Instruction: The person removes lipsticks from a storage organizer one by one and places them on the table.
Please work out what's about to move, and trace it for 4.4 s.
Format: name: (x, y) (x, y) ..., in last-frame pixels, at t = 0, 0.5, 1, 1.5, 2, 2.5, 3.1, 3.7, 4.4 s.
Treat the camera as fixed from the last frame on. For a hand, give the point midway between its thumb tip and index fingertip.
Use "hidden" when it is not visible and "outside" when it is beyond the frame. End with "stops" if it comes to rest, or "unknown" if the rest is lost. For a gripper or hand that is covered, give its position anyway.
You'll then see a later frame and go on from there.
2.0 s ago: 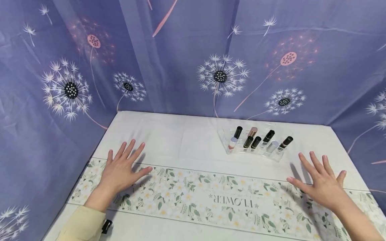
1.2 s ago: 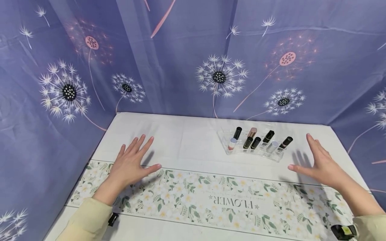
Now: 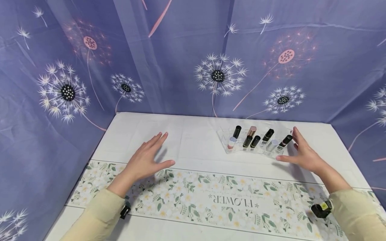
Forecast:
clear acrylic lipstick organizer: (254, 141) (254, 140) (249, 140) (241, 140) (231, 140) (224, 139) stops
right hand: (289, 141) (286, 141) (281, 142) (273, 142) (263, 141) (255, 141) stops

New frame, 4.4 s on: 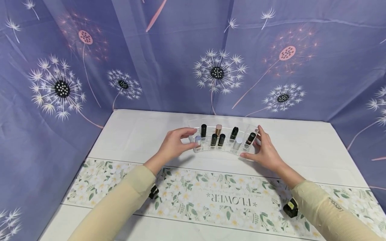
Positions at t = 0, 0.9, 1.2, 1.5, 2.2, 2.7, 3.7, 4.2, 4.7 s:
pink lipstick with silvery cap: (198, 141) (199, 141) (199, 141) (199, 140) (197, 138) (188, 143) (178, 163) (177, 167) (176, 167)
left hand: (199, 138) (202, 139) (202, 139) (202, 139) (200, 135) (192, 139) (183, 161) (181, 166) (180, 165)

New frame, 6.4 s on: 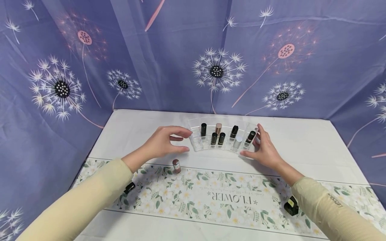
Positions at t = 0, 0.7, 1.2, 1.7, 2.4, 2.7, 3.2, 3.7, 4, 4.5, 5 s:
black lipstick: (203, 130) (203, 130) (203, 130) (203, 130) (203, 130) (203, 129) (203, 129) (203, 129) (203, 127) (201, 129) (198, 141)
left hand: (192, 142) (198, 130) (204, 125) (208, 126) (207, 126) (207, 126) (208, 128) (207, 127) (207, 125) (205, 127) (201, 139)

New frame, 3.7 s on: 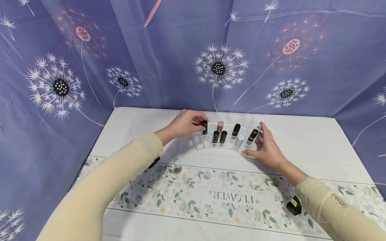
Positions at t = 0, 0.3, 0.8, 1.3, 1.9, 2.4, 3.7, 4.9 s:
black lipstick: (204, 127) (204, 126) (202, 128) (199, 140) (195, 153) (194, 159) (192, 164) (192, 164)
left hand: (209, 125) (209, 124) (206, 125) (202, 138) (198, 153) (197, 159) (196, 165) (211, 139)

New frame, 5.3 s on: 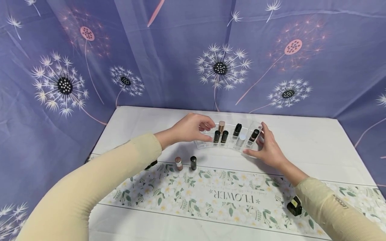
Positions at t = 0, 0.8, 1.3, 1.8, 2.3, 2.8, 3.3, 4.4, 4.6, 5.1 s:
black lipstick: (217, 137) (217, 137) (216, 136) (216, 136) (216, 136) (215, 135) (214, 133) (208, 149) (208, 152) (208, 159)
left hand: (216, 134) (219, 134) (220, 135) (220, 135) (220, 135) (219, 133) (218, 130) (212, 147) (211, 150) (211, 159)

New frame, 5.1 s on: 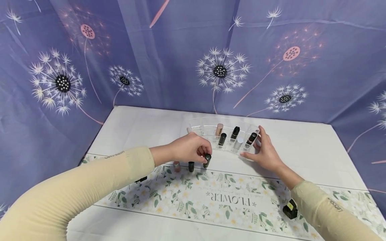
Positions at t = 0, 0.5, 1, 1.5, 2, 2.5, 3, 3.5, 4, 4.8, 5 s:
left hand: (210, 160) (208, 165) (207, 166) (207, 166) (206, 167) (210, 162) (214, 146) (216, 131) (220, 124) (225, 125) (224, 126)

